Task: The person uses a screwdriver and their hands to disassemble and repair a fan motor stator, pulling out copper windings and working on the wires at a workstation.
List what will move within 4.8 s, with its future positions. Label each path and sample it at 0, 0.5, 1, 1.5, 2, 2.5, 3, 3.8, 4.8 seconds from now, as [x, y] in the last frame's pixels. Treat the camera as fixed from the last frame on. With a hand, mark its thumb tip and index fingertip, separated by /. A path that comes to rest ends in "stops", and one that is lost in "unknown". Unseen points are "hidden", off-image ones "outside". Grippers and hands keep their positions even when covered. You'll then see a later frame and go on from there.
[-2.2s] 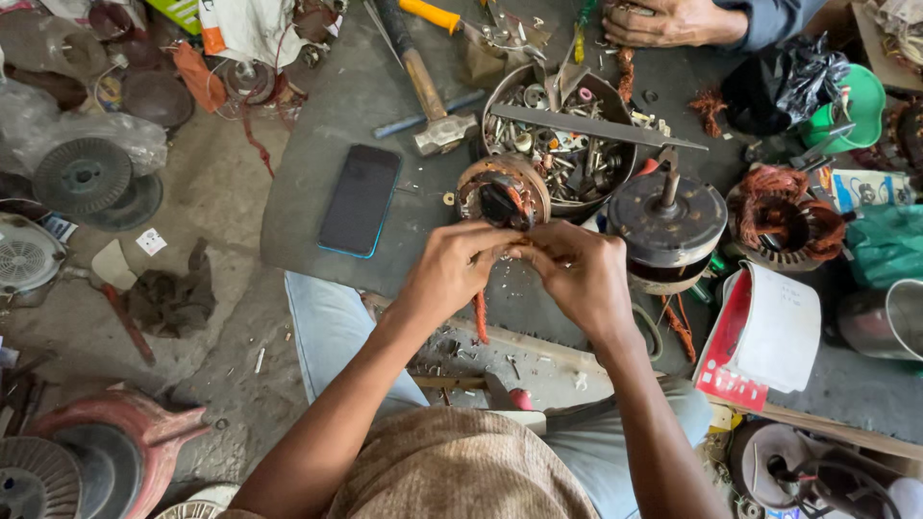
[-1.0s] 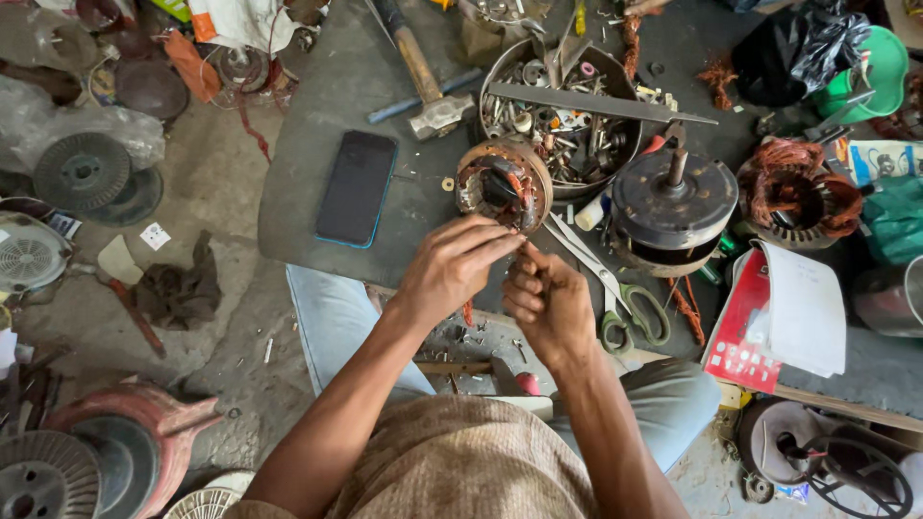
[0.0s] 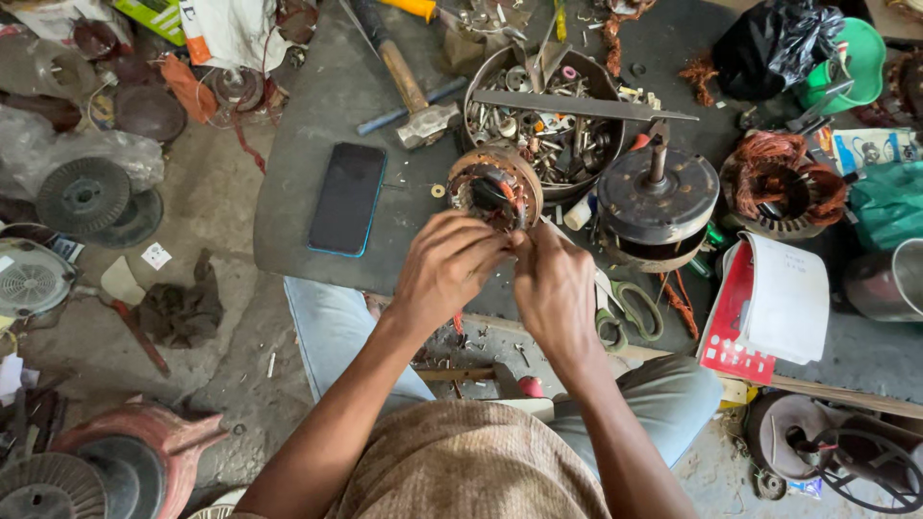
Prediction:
left hand: [502, 254]/[500, 239] [472, 234]/[469, 228] [482, 257]/[479, 245] [480, 261]/[476, 249] [472, 261]/[473, 248] [479, 260]/[479, 236] [477, 264]/[480, 249] [475, 259]/[477, 245] [470, 244]/[470, 232]
right hand: [520, 233]/[530, 250] [504, 215]/[523, 177] [527, 225]/[534, 195] [491, 226]/[502, 234] [490, 224]/[505, 232] [494, 259]/[501, 254] [500, 238]/[504, 246] [501, 246]/[506, 242] [534, 245]/[528, 223]

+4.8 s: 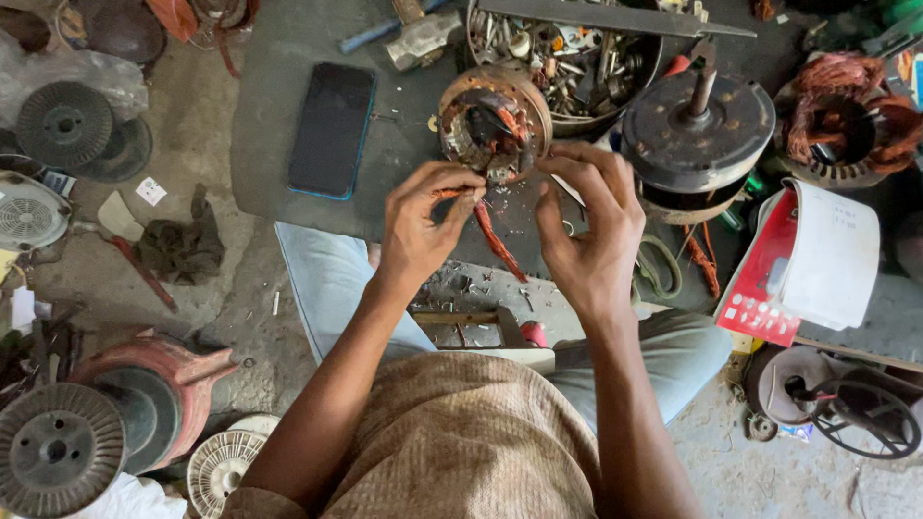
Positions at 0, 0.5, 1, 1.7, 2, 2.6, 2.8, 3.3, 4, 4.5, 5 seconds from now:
small fan motor stator with copper windings: [495, 124] [475, 122] [476, 114] [466, 127] [468, 130] [477, 135] [474, 131] [474, 137] [462, 126] [493, 123] [496, 143]
left hand: [479, 191]/[480, 177] [474, 185]/[471, 173] [466, 183]/[471, 169] [466, 186]/[463, 175] [467, 186]/[464, 177] [469, 187]/[466, 177] [470, 185]/[465, 177] [471, 190]/[467, 182] [469, 185]/[470, 169] [478, 189]/[485, 176] [495, 224]/[499, 208]
right hand: [551, 193]/[546, 166] [492, 155]/[487, 152] [468, 156]/[473, 146] [480, 157]/[474, 149] [467, 153]/[468, 146] [480, 159]/[473, 150] [473, 171]/[473, 147] [494, 162]/[479, 149] [467, 168]/[462, 160] [510, 148]/[534, 89] [542, 175]/[543, 123]

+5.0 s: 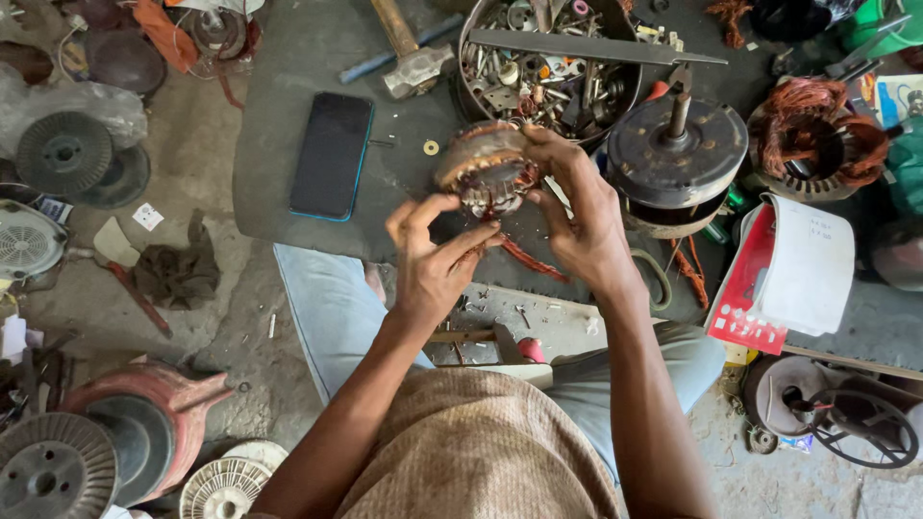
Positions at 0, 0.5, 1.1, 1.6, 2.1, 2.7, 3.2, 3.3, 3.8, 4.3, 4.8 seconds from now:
left hand: [488, 244]/[491, 229] [477, 238]/[486, 221] [469, 229]/[472, 222] [477, 231]/[487, 215] [478, 232]/[491, 223] [474, 231]/[486, 220] [479, 231]/[484, 218] [475, 233]/[484, 210] [474, 235]/[481, 221] [475, 234]/[479, 220] [482, 233]/[483, 214]
right hand: [531, 197]/[532, 149] [513, 222]/[509, 202] [487, 207]/[504, 184] [499, 227]/[509, 220] [516, 225]/[512, 211] [508, 241]/[488, 197] [524, 265]/[495, 215] [518, 264]/[495, 217] [522, 245]/[495, 220] [503, 235]/[487, 200] [509, 254]/[492, 199]

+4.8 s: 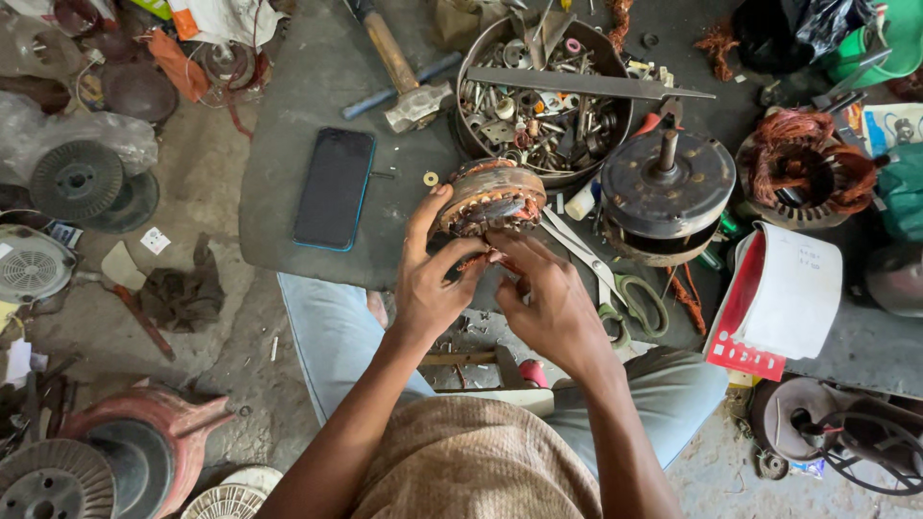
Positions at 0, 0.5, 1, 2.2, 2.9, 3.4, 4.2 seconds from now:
right hand: [509, 283]/[491, 229] [492, 316]/[490, 260] [516, 280]/[499, 231] [519, 298]/[497, 248] [506, 258]/[496, 223] [505, 266]/[493, 242] [493, 263]/[496, 253]

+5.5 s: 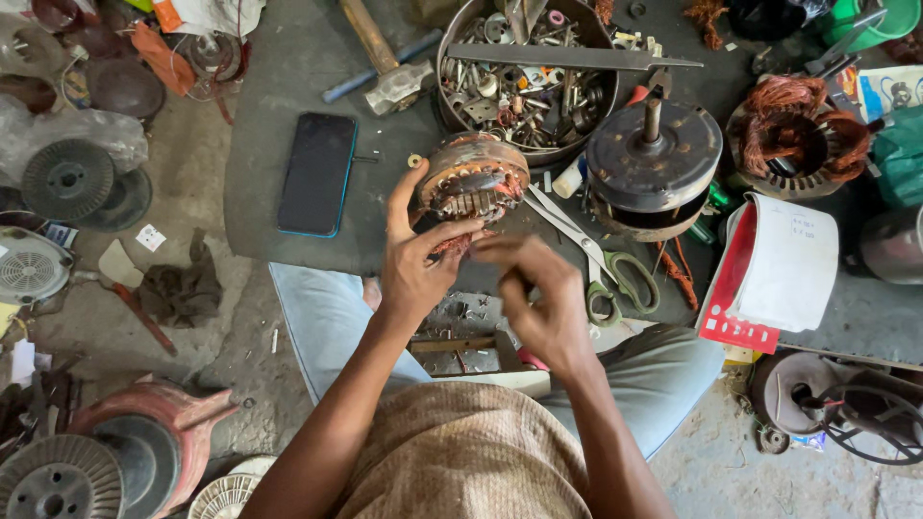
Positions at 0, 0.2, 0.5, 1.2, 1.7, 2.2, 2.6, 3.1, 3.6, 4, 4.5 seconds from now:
right hand: [514, 283]/[481, 252] [509, 254]/[485, 211] [482, 239]/[477, 209] [506, 300]/[473, 239] [487, 245]/[491, 237] [510, 258]/[475, 206] [484, 231]/[471, 196] [513, 282]/[479, 231] [535, 269]/[496, 231] [477, 238]/[476, 216] [512, 265]/[469, 214]

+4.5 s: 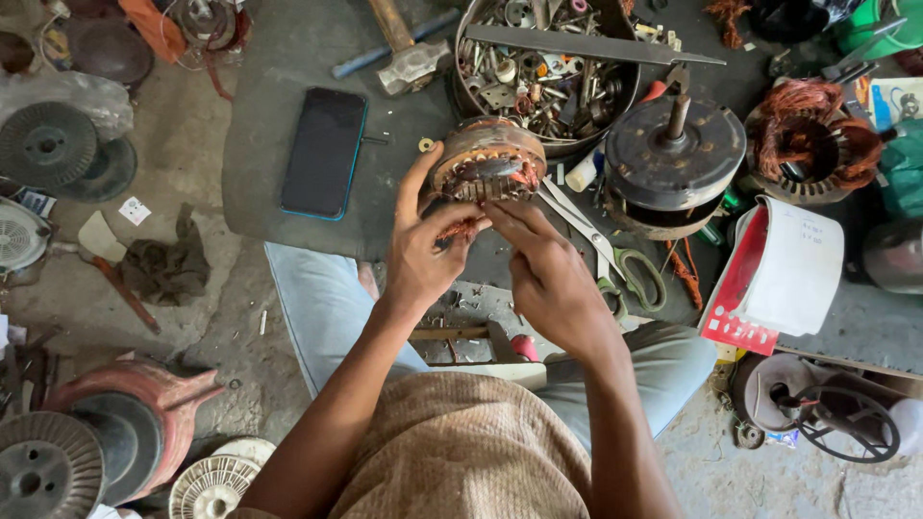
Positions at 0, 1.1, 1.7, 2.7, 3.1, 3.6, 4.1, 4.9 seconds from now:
left hand: [474, 227]/[481, 210] [472, 233]/[482, 219] [471, 231]/[486, 192] [474, 232]/[485, 219] [474, 230]/[476, 204] [477, 228]/[477, 214] stops
right hand: [525, 255]/[485, 201] [489, 223]/[485, 196] [514, 285]/[473, 222] [500, 236]/[477, 189] [517, 288]/[481, 217] [526, 252]/[491, 218] [500, 242]/[476, 189] [511, 272]/[475, 207]

